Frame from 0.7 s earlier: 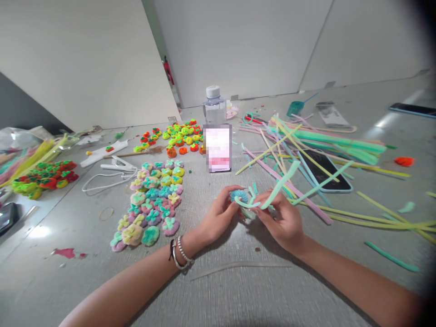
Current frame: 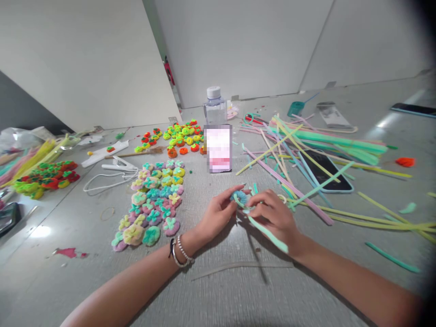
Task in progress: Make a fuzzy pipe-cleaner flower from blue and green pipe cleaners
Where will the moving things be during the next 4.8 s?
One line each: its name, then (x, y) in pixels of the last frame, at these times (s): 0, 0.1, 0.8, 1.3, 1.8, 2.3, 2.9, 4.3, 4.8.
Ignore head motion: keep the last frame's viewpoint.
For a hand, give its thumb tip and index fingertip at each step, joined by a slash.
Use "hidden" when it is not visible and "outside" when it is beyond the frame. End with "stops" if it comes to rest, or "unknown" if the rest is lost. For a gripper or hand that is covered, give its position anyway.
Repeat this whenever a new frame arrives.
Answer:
left hand: (242, 201)/(246, 186) (242, 201)/(246, 188) (246, 205)/(247, 184) (243, 201)/(248, 189) (240, 202)/(249, 190) (253, 210)/(254, 190) (249, 205)/(247, 189) (250, 202)/(246, 193) (247, 201)/(247, 191)
right hand: (250, 211)/(252, 221) (249, 212)/(250, 223) (253, 206)/(255, 214) (251, 220)/(243, 226) (246, 205)/(241, 201) (249, 201)/(251, 204) (253, 193)/(255, 197) (250, 199)/(250, 201) (251, 196)/(250, 199)

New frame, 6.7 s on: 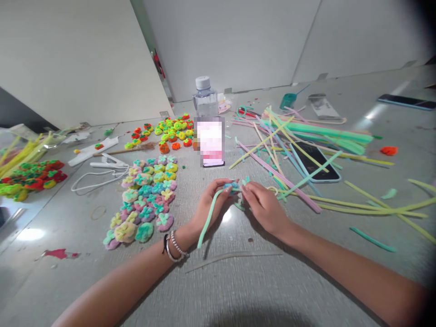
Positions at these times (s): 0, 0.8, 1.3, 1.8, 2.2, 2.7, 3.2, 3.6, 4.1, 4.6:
blue and green pipe-cleaner flower: (233, 188) (235, 191) (234, 195) (235, 198) (233, 198) (235, 200) (230, 208) (234, 199) stops
left hand: (231, 189)/(232, 184) (236, 199)/(234, 189) (235, 194)/(241, 190) (236, 192)/(244, 192) (235, 193)/(242, 189) (235, 191)/(244, 192) (234, 191)/(232, 209) (237, 191)/(240, 188) (233, 192)/(236, 204) (233, 190)/(232, 207)
right hand: (242, 188)/(249, 202) (238, 193)/(244, 204) (241, 197)/(247, 207) (242, 198)/(245, 208) (239, 194)/(246, 206) (242, 196)/(245, 206) (235, 211)/(237, 212) (239, 200)/(241, 205) stops

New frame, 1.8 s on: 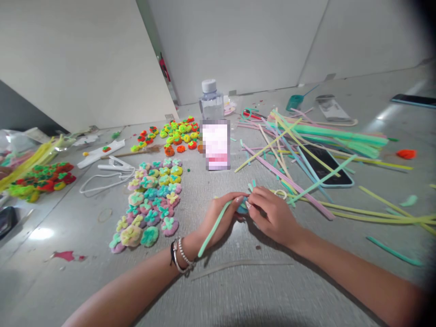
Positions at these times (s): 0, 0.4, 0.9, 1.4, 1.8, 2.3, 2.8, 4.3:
blue and green pipe-cleaner flower: (242, 204) (240, 204) (242, 206) (237, 214) (242, 205) (242, 202) (241, 203) (243, 197)
left hand: (243, 198)/(251, 198) (242, 199)/(249, 194) (242, 197)/(251, 197) (241, 197)/(239, 215) (244, 197)/(247, 194) (240, 198)/(243, 211) (239, 196)/(238, 213) (243, 202)/(243, 198)
right hand: (250, 204)/(253, 215) (246, 200)/(253, 212) (249, 202)/(253, 213) (242, 217)/(244, 219) (247, 206)/(248, 211) (246, 207)/(249, 213) (246, 205)/(250, 214) (243, 200)/(248, 211)

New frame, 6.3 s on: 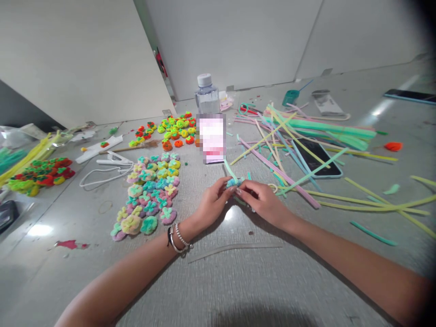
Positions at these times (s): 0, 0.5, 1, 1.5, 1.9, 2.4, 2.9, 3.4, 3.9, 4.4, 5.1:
blue and green pipe-cleaner flower: (234, 183) (234, 186) (236, 186) (237, 187) (239, 189) (238, 189) (236, 191) (238, 187) stops
left hand: (234, 188)/(235, 180) (230, 184)/(234, 183) (230, 184)/(239, 185) (233, 186)/(241, 191) (234, 186)/(238, 193) (232, 184)/(234, 193) (231, 181)/(230, 197) (234, 185)/(234, 181) (242, 196)/(233, 179) (235, 188)/(233, 179) (231, 186)/(233, 176)
right hand: (237, 190)/(242, 200) (239, 188)/(243, 200) (234, 194)/(233, 183) (235, 194)/(241, 189) (236, 196)/(238, 185) (236, 196)/(239, 185) (239, 197)/(242, 194) (238, 194)/(243, 188) (238, 194)/(243, 186) (250, 189)/(238, 178) (245, 190)/(244, 191)

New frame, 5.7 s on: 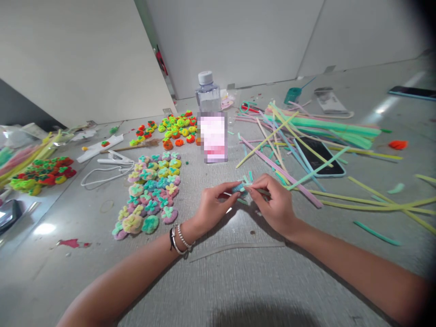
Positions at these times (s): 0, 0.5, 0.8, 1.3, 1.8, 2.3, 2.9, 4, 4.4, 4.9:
blue and green pipe-cleaner flower: (241, 188) (239, 188) (242, 189) (236, 185) (230, 181) (230, 182) (237, 188) (239, 187) (238, 190) (236, 190)
left hand: (240, 194)/(242, 184) (238, 193)/(240, 185) (241, 194)/(240, 188) (233, 188)/(233, 181) (231, 180)/(225, 178) (228, 179)/(227, 174) (241, 189)/(241, 184) (243, 207)/(247, 179) (246, 198)/(247, 181) (236, 182)/(241, 180)
right hand: (249, 189)/(251, 192) (244, 197)/(242, 200) (249, 189)/(249, 191) (245, 194)/(241, 195) (244, 193)/(233, 184) (240, 201)/(228, 193) (236, 220)/(229, 216) (246, 184)/(247, 188) (245, 185)/(247, 189) (243, 189)/(242, 192)

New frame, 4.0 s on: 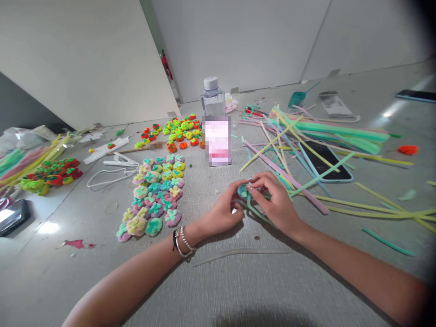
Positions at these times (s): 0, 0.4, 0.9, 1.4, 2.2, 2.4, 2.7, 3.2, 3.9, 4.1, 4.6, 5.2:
blue and green pipe-cleaner flower: (243, 192) (242, 194) (240, 194) (240, 192) (240, 198) (243, 196) (241, 200) (239, 200) (240, 192) (238, 193) (240, 197) (233, 192)
small scissors with cream ring handles: hidden hidden hidden hidden hidden hidden hidden hidden (280, 231) (280, 231) (276, 233) (270, 236)
left hand: (247, 211)/(251, 183) (251, 202)/(251, 185) (240, 186)/(245, 185) (237, 187)/(244, 184) (241, 191)/(249, 189) (246, 198)/(251, 189) (244, 191)/(248, 200) (244, 191)/(240, 208) (239, 190)/(245, 187) (240, 192)/(246, 187) (240, 193)/(245, 191) (235, 191)/(241, 186)
right hand: (250, 188)/(251, 192) (249, 190)/(251, 193) (248, 194)/(247, 196) (245, 191)/(252, 204) (244, 197)/(245, 205) (247, 194)/(250, 205) (245, 197)/(245, 205) (243, 203)/(244, 206) (242, 192)/(245, 212) (243, 191)/(247, 208) (245, 199)/(245, 206) (241, 191)/(237, 210)

